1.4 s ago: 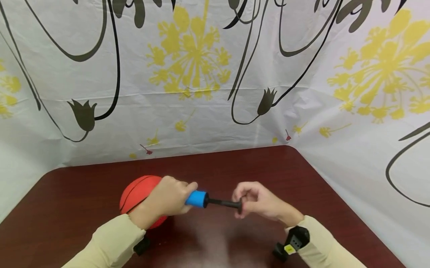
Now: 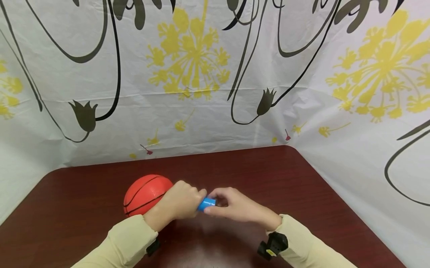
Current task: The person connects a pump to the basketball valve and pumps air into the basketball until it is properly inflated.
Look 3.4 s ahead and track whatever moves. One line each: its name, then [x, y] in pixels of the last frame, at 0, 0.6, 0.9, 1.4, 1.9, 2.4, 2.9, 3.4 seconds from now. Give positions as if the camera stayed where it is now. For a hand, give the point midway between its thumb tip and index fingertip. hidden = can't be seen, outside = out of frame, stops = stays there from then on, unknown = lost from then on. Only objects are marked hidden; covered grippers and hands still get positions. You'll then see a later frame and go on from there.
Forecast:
small orange basketball: [148, 199] [155, 196] [165, 185] [177, 179] [178, 177] [176, 174] [183, 179] [187, 175]
blue hand pump: [204, 203] [206, 201] [204, 191] [208, 190] [212, 191] [207, 192] [209, 193] [212, 195]
left hand: [202, 202] [208, 202] [193, 187] [185, 180] [189, 179] [188, 179] [195, 182] [198, 178]
right hand: [211, 207] [208, 209] [215, 201] [219, 200] [224, 202] [209, 197] [210, 200] [213, 204]

